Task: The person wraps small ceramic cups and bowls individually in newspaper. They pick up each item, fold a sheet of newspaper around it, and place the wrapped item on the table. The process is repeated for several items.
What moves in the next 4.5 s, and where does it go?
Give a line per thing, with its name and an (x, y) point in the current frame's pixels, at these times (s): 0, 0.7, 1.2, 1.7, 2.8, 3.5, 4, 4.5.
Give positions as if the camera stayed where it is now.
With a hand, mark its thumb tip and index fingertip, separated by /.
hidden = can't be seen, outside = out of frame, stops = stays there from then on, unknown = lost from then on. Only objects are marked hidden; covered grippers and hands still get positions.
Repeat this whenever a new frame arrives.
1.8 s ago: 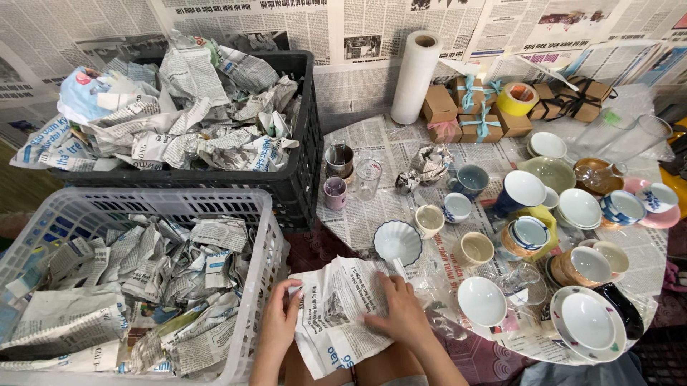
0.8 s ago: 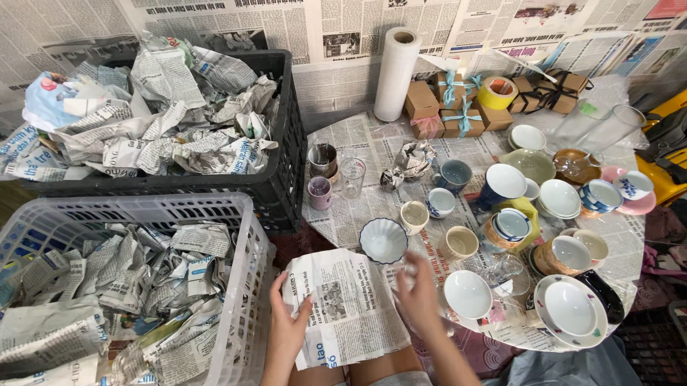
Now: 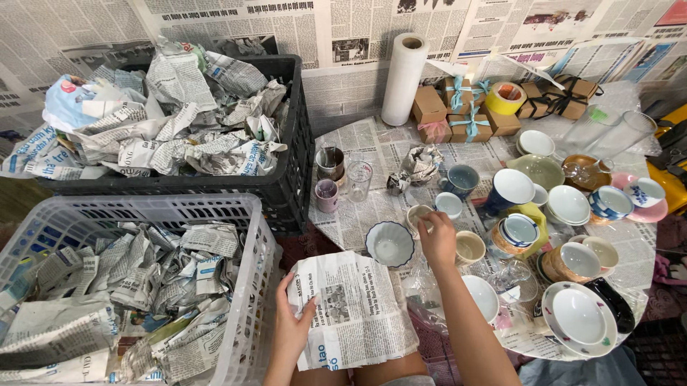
newspaper sheet with photo: (350, 311) (354, 311) (341, 310) (351, 300) (336, 285) (344, 293) stops
small clear glass: hidden (438, 237) (355, 303) hidden hidden hidden hidden hidden
left hand: (314, 299)/(293, 273) (320, 298)/(299, 275) (319, 299)/(291, 274) (309, 314)/(324, 298) (315, 322)/(305, 314) (340, 354)/(308, 308) (338, 333)/(331, 324) (339, 318)/(336, 314)
right hand: (420, 221)/(424, 217) (453, 230)/(461, 213) (357, 293)/(351, 282) (322, 304)/(330, 298) (347, 348)/(332, 322) (367, 337)/(349, 317) (375, 332)/(361, 313) (367, 326)/(362, 308)

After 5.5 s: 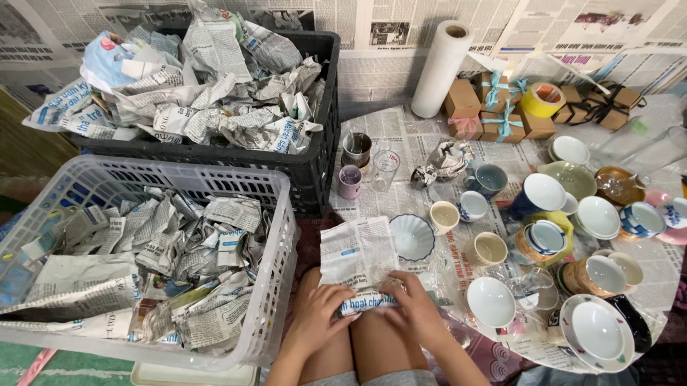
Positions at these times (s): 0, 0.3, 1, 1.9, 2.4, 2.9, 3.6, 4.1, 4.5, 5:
newspaper sheet with photo: (360, 268) (357, 267) (358, 271) (345, 279) (341, 290) (345, 287) (347, 282) (336, 263) (347, 276) (381, 280)
left hand: (355, 319)/(354, 292) (351, 304)/(346, 285) (343, 306)/(335, 282) (337, 306)/(326, 285) (343, 321)/(329, 297) (328, 294)/(323, 287) (335, 280)/(333, 279) (318, 286)/(280, 273) (377, 274)/(365, 263) (395, 276)/(395, 273)
right hand: (380, 314)/(384, 287) (384, 303)/(386, 281) (382, 303)/(378, 275) (368, 295)/(366, 274) (358, 275)/(363, 270) (356, 301)/(357, 277) (355, 303)/(345, 271) (348, 279)/(352, 266) (369, 273)/(357, 275) (371, 286)/(373, 281)

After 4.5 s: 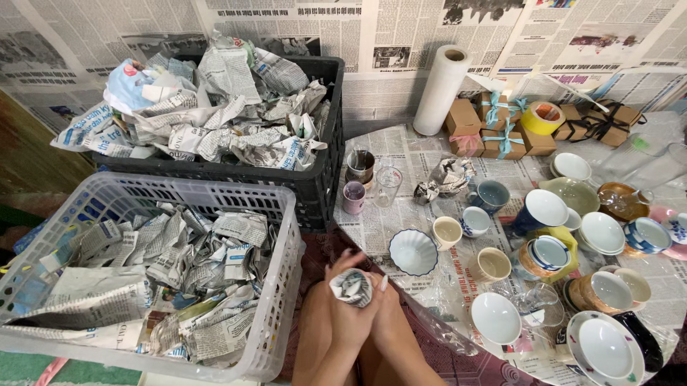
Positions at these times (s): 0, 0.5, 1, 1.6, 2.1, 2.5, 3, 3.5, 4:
newspaper sheet with photo: (351, 287) (385, 292) (384, 295) (383, 293) (393, 296) (396, 299) (392, 280) (411, 214) (431, 150)
left hand: (381, 286)/(368, 275) (398, 287)/(398, 284) (389, 296)/(398, 271) (399, 288)/(394, 289) (395, 287)/(403, 282) (396, 287)/(402, 281) (407, 287)/(394, 262) (407, 210)/(401, 193) (427, 178)/(421, 158)
right hand: (372, 284)/(361, 286) (375, 299)/(377, 293) (374, 302)/(376, 285) (373, 301)/(375, 288) (373, 294)/(373, 289) (382, 290)/(376, 287) (382, 288)/(380, 280) (409, 236)/(417, 213) (423, 158)/(435, 155)

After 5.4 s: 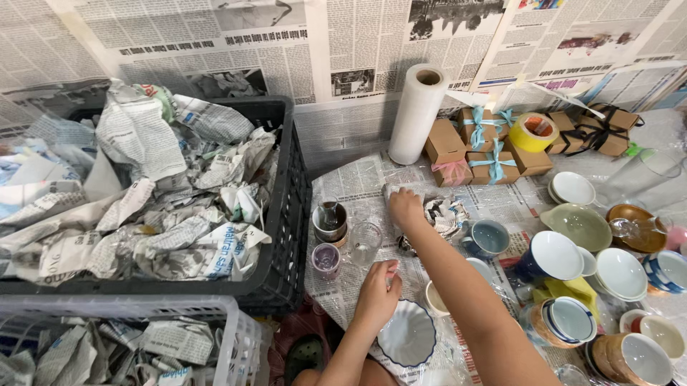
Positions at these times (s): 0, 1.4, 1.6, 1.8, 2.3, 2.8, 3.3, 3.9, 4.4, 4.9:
newspaper sheet with photo: (392, 197) (396, 211) stops
left hand: (397, 277)/(395, 263) outside outside outside outside outside outside outside outside outside
right hand: (394, 202)/(397, 198) outside outside outside outside outside outside outside outside outside

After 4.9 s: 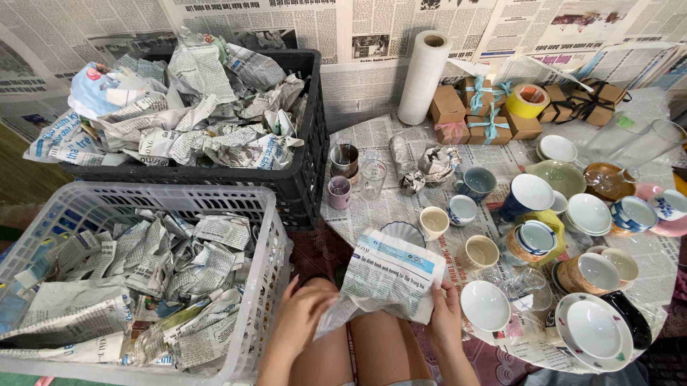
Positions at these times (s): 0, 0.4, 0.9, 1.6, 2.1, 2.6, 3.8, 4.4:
newspaper sheet with blue stripe: (384, 281) (378, 292) (358, 280) (343, 301) (344, 300) (345, 301) (343, 300) (328, 308)
cream mug with blue design: (433, 223) (433, 223) (433, 223) (433, 223) (433, 223) (433, 223) (443, 231) (379, 283)
left hand: (330, 300)/(338, 297) (373, 338)/(383, 327) (376, 310)/(368, 300) (381, 327)/(372, 283) (400, 303)/(388, 267) (399, 302)/(391, 273) (396, 303)/(387, 273) (372, 311)/(349, 266)
right hand: (438, 284)/(434, 281) (421, 264)/(417, 261) (419, 270)/(413, 265) (408, 290)/(425, 269) (410, 303)/(406, 303) (434, 286)/(438, 274) (441, 256)/(447, 252) (388, 303)/(394, 302)

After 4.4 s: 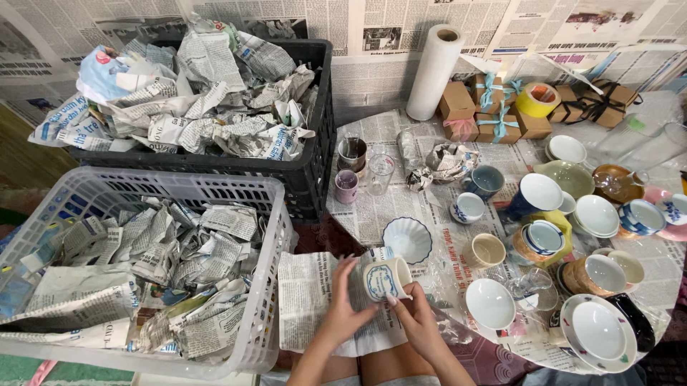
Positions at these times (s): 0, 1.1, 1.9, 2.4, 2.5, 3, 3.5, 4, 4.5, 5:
newspaper sheet with blue stripe: (333, 302) (341, 301) (362, 291) (362, 291) (359, 291) (345, 294) (333, 296) (337, 288) (335, 283) (338, 279)
cream mug with blue design: (385, 279) (366, 298) hidden hidden hidden hidden hidden hidden hidden hidden
left hand: (377, 306)/(355, 261) (311, 301)/(313, 294) (362, 293)/(360, 287) (365, 307)/(364, 289) (366, 312)/(364, 288) (337, 316)/(336, 289) (319, 320)/(324, 307) (322, 321)/(335, 294) (332, 337)/(334, 298) (330, 319)/(341, 285)
right hand: (393, 300)/(399, 298) (361, 295)/(377, 288) (377, 290)/(374, 280) (391, 299)/(397, 302) (383, 301)/(389, 305) (368, 316)/(352, 304) (362, 327)/(342, 314) (358, 324)/(340, 308) (348, 329)/(335, 317) (361, 316)/(338, 310)

